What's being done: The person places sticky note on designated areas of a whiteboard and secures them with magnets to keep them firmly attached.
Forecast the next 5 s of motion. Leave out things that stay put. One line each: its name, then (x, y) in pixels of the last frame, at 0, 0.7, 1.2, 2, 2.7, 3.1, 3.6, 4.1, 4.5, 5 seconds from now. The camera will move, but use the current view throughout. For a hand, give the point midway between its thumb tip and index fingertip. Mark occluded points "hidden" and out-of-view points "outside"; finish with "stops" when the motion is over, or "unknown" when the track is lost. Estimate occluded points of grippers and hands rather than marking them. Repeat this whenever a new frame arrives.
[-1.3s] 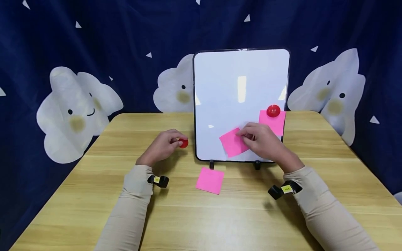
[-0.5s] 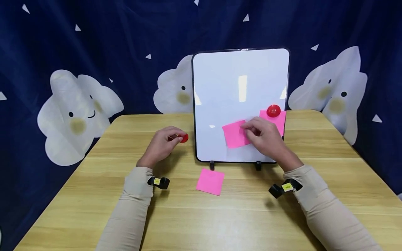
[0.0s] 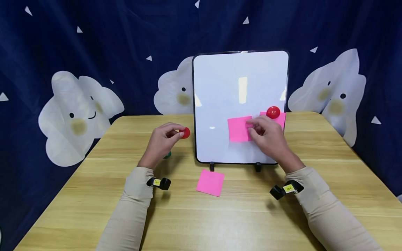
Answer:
pink sticky note: (241, 129) (244, 127) (245, 126) (245, 125) stops
round red magnet: (185, 132) (189, 132) (192, 133) (198, 134) (213, 132) (219, 129) (223, 125) (227, 115) (233, 114) (236, 113)
left hand: (183, 132) (188, 132) (190, 133) (197, 134) (211, 133) (217, 130) (220, 126) (224, 115) (230, 113) (234, 113)

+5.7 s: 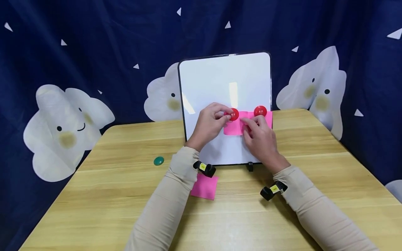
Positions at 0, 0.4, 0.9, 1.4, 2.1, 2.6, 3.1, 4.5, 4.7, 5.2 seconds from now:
left hand: (231, 115) (234, 115) (236, 114) (234, 114) (233, 113) (232, 112) (229, 113) (193, 139) (191, 138) (180, 139)
right hand: (242, 124) (242, 124) (243, 123) (242, 124) (242, 124) (242, 124) (242, 124) (238, 130) (235, 133) (220, 147)

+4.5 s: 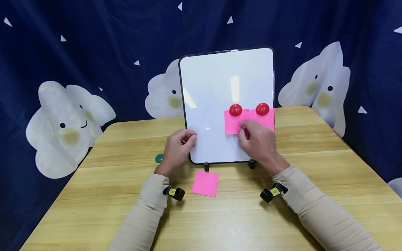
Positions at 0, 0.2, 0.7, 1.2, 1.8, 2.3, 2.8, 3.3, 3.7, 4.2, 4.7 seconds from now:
left hand: (195, 136) (193, 135) (182, 136) (169, 138) (159, 141) (158, 147) (159, 152) (161, 157) stops
right hand: (240, 128) (237, 131) (222, 144) (212, 161) (209, 173) (209, 179) stops

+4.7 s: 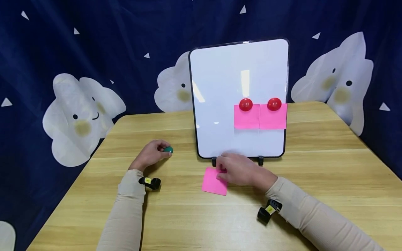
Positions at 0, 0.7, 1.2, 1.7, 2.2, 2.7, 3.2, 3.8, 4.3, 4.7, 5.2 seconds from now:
pink sticky note: (215, 181) (215, 179) (212, 179) (212, 175) (213, 175) (210, 177) (209, 175) (210, 175) (210, 171) (210, 169) (211, 165)
round green magnet: (168, 150) (168, 147) (168, 146) (169, 144) (169, 144) (168, 143) (168, 141) (169, 140) (169, 139) stops
left hand: (169, 151) (169, 148) (169, 148) (169, 144) (169, 144) (169, 143) (169, 141) (170, 141) (170, 139) (171, 138) (172, 136)
right hand: (217, 176) (216, 172) (213, 174) (214, 171) (216, 172) (213, 175) (211, 173) (213, 174) (213, 171) (213, 168) (214, 165)

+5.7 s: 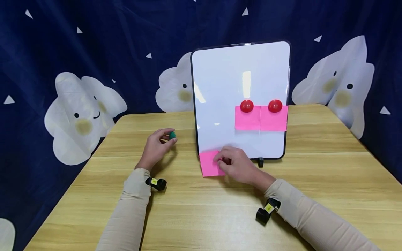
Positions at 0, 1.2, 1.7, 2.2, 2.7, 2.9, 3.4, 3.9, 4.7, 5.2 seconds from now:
pink sticky note: (212, 163) (217, 151) (217, 148) (218, 142) (215, 131) (215, 128) (217, 124) (221, 119) stops
round green magnet: (172, 135) (177, 132) (178, 130) (182, 130) (180, 128) (181, 129) (182, 127) (187, 123) (211, 112) (213, 106)
left hand: (174, 135) (178, 132) (179, 130) (182, 130) (181, 127) (183, 128) (183, 127) (189, 124) (213, 111) (215, 106)
right hand: (215, 164) (221, 152) (222, 148) (224, 141) (222, 130) (222, 127) (222, 122) stops

